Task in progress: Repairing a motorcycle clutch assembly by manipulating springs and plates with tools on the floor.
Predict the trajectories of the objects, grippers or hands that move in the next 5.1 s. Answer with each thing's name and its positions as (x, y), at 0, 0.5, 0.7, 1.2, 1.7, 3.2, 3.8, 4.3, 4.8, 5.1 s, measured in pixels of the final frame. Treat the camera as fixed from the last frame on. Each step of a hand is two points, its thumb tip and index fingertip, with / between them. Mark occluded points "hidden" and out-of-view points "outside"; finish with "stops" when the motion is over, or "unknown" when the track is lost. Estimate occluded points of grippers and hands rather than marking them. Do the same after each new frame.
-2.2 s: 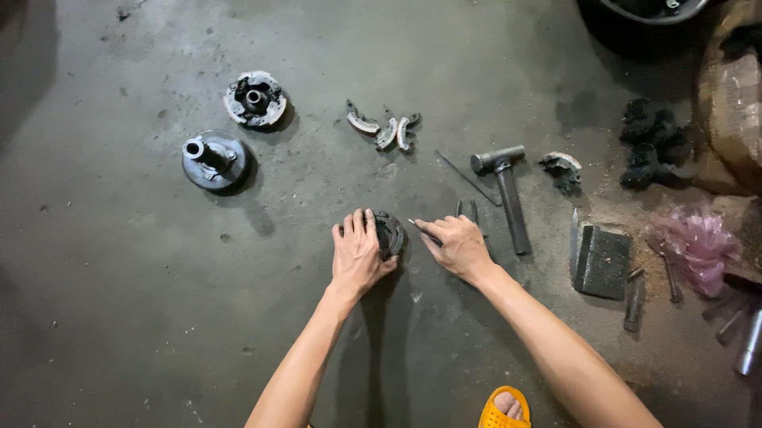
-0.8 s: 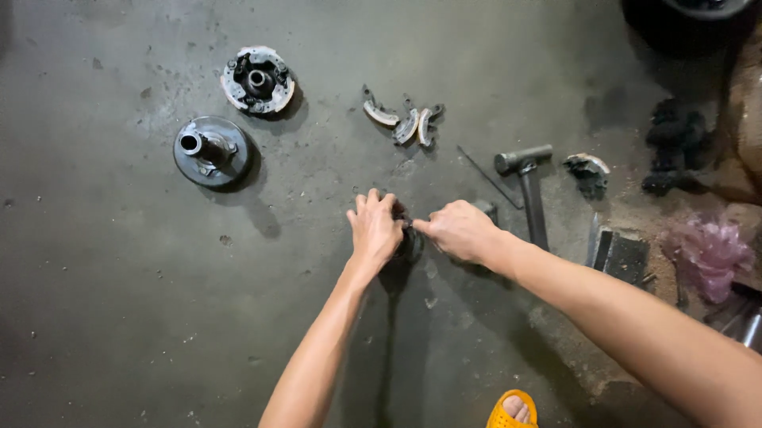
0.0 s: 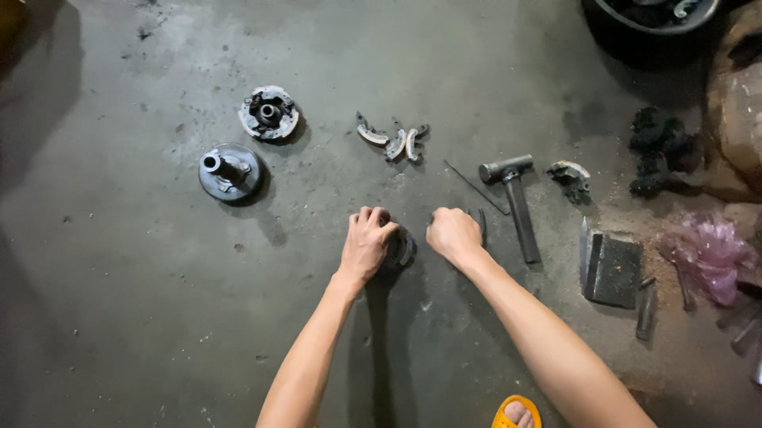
dark round clutch base plate: (394, 247) (393, 244) (393, 244) (393, 244) (382, 238) (405, 249) (413, 247) (404, 245) (401, 248) (403, 239)
thin metal retaining ring with three tabs: hidden hidden hidden (387, 242) (382, 235) hidden hidden hidden (401, 247) (402, 238)
dark-handled screwdriver: hidden hidden hidden hidden (427, 242) (419, 233) (423, 228) (446, 170) (454, 179) (454, 179)
steel hammer: (516, 200) (516, 200) (516, 200) (516, 200) (516, 200) (516, 200) (516, 200) (516, 200) (526, 191) (477, 227)
left hand: (392, 230)/(396, 232) (380, 243)/(382, 243) (384, 240)/(382, 241) (342, 207)/(349, 202) (395, 260)/(357, 213) (402, 234)/(395, 221) (409, 230)/(401, 224) (396, 230)/(396, 228) (347, 205)/(350, 195) (409, 267)/(384, 210)
right hand: (430, 227)/(438, 229) (438, 225)/(437, 232) (437, 223)/(437, 233) (439, 224)/(437, 232) (425, 240)/(419, 226) (427, 239)/(415, 225) (416, 235)/(425, 228) (438, 176)/(447, 155) (520, 209)/(543, 193) (465, 254)/(466, 242)

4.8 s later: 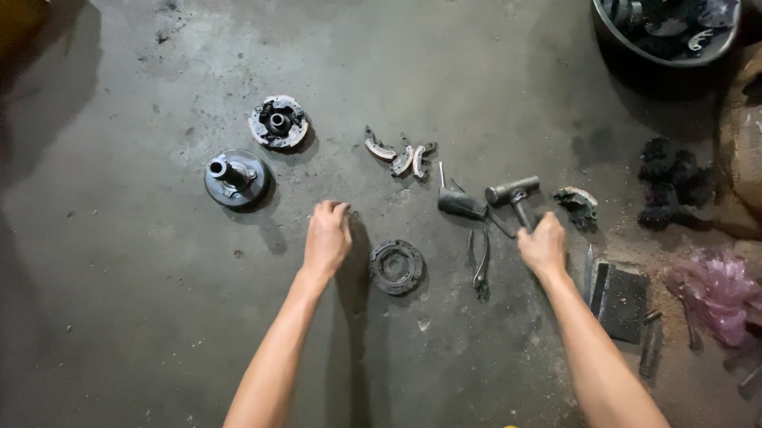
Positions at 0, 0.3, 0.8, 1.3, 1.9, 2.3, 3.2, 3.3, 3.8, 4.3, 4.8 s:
dark round clutch base plate: (396, 266) (398, 257) (387, 257) (385, 263) (385, 263) (380, 254) (377, 251) (379, 251) (393, 268) (373, 284) (373, 284)
thin metal retaining ring with three tabs: (396, 265) (398, 256) (385, 247) (392, 230) (340, 210) stops
steel hammer: (524, 215) (471, 250) (408, 269) (446, 250) (445, 253) (413, 270) (505, 186) (498, 188) (501, 194) stops
left hand: (344, 220)/(348, 210) (403, 285)/(381, 227) (396, 278)/(371, 224) (383, 235)/(372, 228) (320, 216)/(320, 204) (392, 272)/(362, 221) (361, 238)/(360, 215) (365, 240)/(360, 230) (374, 256)/(368, 222) (369, 236)/(357, 219) (381, 241)/(366, 228)
right hand: (518, 232)/(542, 218) (460, 275)/(461, 263) (407, 280)/(407, 252) (442, 260)/(446, 237) (439, 264)/(444, 239) (409, 277)/(410, 247) (499, 201)/(508, 172) (495, 202)/(499, 177) (389, 258)/(394, 221) (407, 234)/(418, 216) (389, 239)/(396, 234)

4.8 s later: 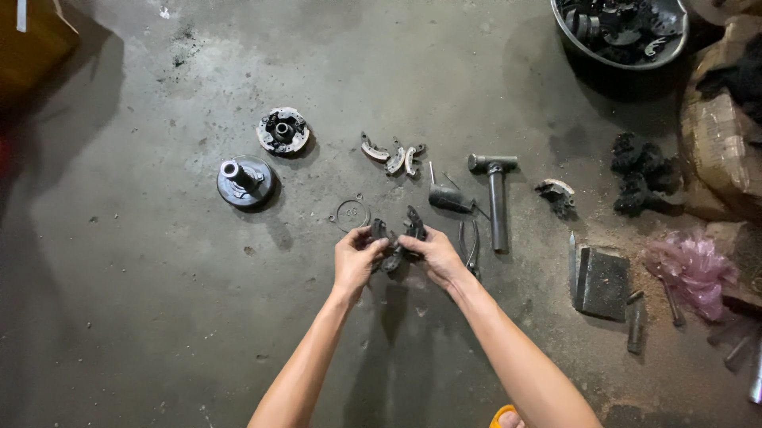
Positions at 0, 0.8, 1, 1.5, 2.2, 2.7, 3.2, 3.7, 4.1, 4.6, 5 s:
worn dark clutch shoe: (377, 232) (308, 237) stops
worn dark clutch shoe: (414, 226) (383, 222) (377, 227) (373, 228) (317, 240) (330, 251) (315, 253) stops
worn dark clutch shoe: hidden (394, 250) (394, 250) (394, 250) (394, 250) (401, 254) (393, 267) (393, 266) (387, 264) (387, 270) (379, 269)
left hand: (388, 239)/(375, 229) (383, 236)/(381, 219) (374, 235)/(373, 229) (373, 231)/(375, 228) (318, 251)/(312, 243) (322, 247)/(320, 240) (394, 262)/(390, 255) (386, 260)/(378, 254) (386, 262)/(379, 255) (388, 275)/(387, 252) (379, 270)/(379, 248)
right hand: (396, 238)/(402, 234) (395, 225)/(398, 207) (401, 226)/(404, 214) (391, 239)/(393, 236) (408, 226)/(405, 216) (399, 251)/(411, 247) (401, 269)/(407, 261) (399, 261)/(398, 264) (413, 227)/(418, 219) (417, 247)/(416, 242) (414, 255)/(413, 249)

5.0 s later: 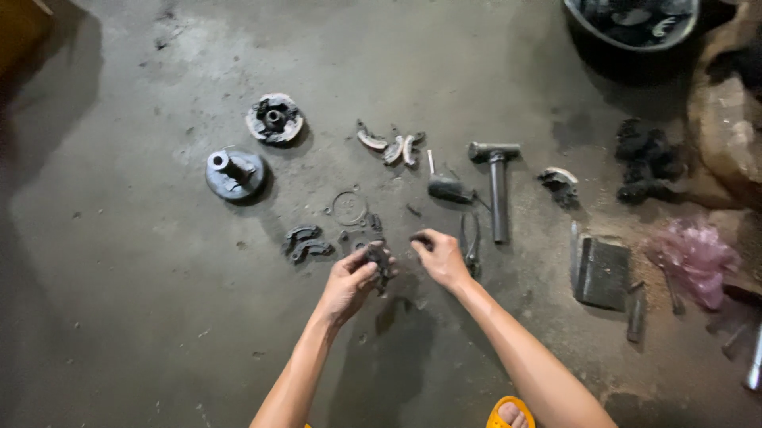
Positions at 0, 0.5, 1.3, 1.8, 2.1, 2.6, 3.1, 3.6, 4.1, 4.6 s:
thin metal rod: (473, 194) (460, 187) (430, 230) (402, 247) (446, 260) (436, 253) (426, 245) (415, 238) (433, 252) (423, 247)
worn dark clutch shoe: (312, 248) (312, 248) (312, 248) (312, 248) (312, 248) (312, 248) (317, 235) (341, 244) (353, 275) (366, 241)
worn dark clutch shoe: (379, 263) (353, 247) (367, 237) (356, 249) (379, 264) (389, 272) (389, 292) stops
left hand: (379, 263)/(378, 240) (336, 252)/(341, 242) (360, 242)/(358, 225) (356, 244)/(353, 225) (387, 281)/(385, 257) (400, 288)/(394, 265) (313, 251)/(318, 236) (351, 246)/(348, 230) (368, 285)/(369, 265) (358, 257)/(349, 260)
right hand: (415, 246)/(413, 240) (477, 207)/(477, 200) (418, 236)/(405, 224) (407, 251)/(401, 247) (373, 278)/(388, 269) (404, 228)/(419, 229) (431, 218)/(429, 228) (376, 240)/(376, 238) (365, 287)/(380, 277) (376, 294)/(390, 289)

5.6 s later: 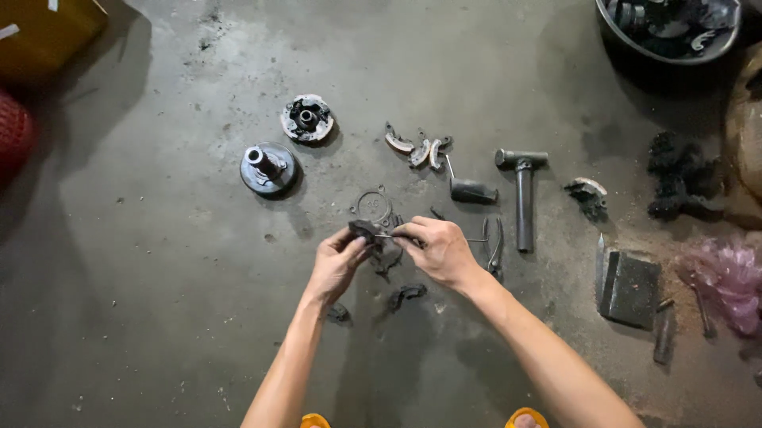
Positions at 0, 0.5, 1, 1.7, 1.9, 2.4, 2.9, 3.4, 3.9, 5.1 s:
thin metal rod: (429, 238) (462, 247) (495, 228) (500, 218) stops
worn dark clutch shoe: (364, 232) (385, 257) (372, 235) (401, 252) (418, 244) (426, 240) (434, 233) (442, 234) (602, 103) hidden
worn dark clutch shoe: (338, 314) (338, 314) (338, 314) (338, 314) (338, 314) (345, 300) (353, 293) (360, 287) (366, 282) hidden
worn dark clutch shoe: (407, 294) (407, 294) (407, 294) (407, 294) (407, 294) (407, 294) (413, 281) (410, 283) (367, 281) hidden
left hand: (366, 239)/(366, 226) (388, 275)/(388, 253) (369, 235)/(374, 222) (405, 262)/(393, 220) (391, 247)/(386, 219) (337, 315)/(340, 298) (402, 292)/(400, 276) (393, 299)/(398, 277) (344, 295)/(345, 270) (380, 243)/(392, 203)
right hand: (399, 238)/(396, 235) (385, 274)/(400, 262) (451, 221)/(455, 224) (414, 237)/(413, 239) (429, 235)/(422, 237) (443, 233)/(434, 232) (443, 252)/(447, 231) (446, 250)/(451, 232) (608, 114)/(605, 116) (625, 37)/(638, 42)

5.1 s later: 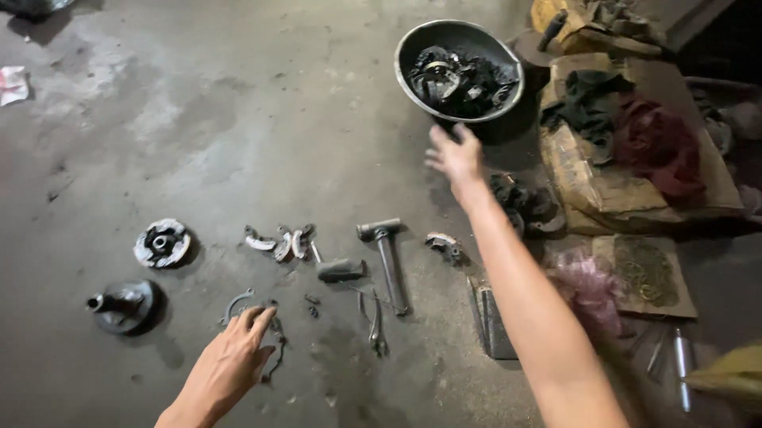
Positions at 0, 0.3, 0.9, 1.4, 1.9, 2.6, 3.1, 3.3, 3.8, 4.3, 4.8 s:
dark round clutch base plate: (269, 353) (269, 353) (265, 341) (262, 345) (263, 345) (254, 351) (254, 351) (254, 351) (254, 351) (259, 344) (272, 343)
clutch shoe with pale lining: (299, 241) (299, 241) (299, 241) (299, 241) (299, 241) (301, 227) (302, 235) (283, 242) (234, 346) (269, 349) hidden
left hand: (267, 353)/(271, 309) (225, 369)/(233, 339) (273, 366)/(267, 346) (281, 358)/(270, 359) (267, 358)/(266, 357) (268, 361)/(264, 358) (257, 375)/(250, 353) (243, 370)/(244, 357) (285, 335)/(291, 344) (261, 357)/(248, 340) (269, 349)/(269, 345)
right hand: (435, 130)/(456, 127) (372, 259)/(374, 253) (307, 352)/(312, 346) (304, 358)/(310, 355) (296, 327)/(298, 321) (333, 228)/(333, 221) (334, 246)/(336, 224) (322, 242)/(329, 232) (298, 347)/(300, 326) (310, 346)/(310, 338) (306, 368)/(304, 361)

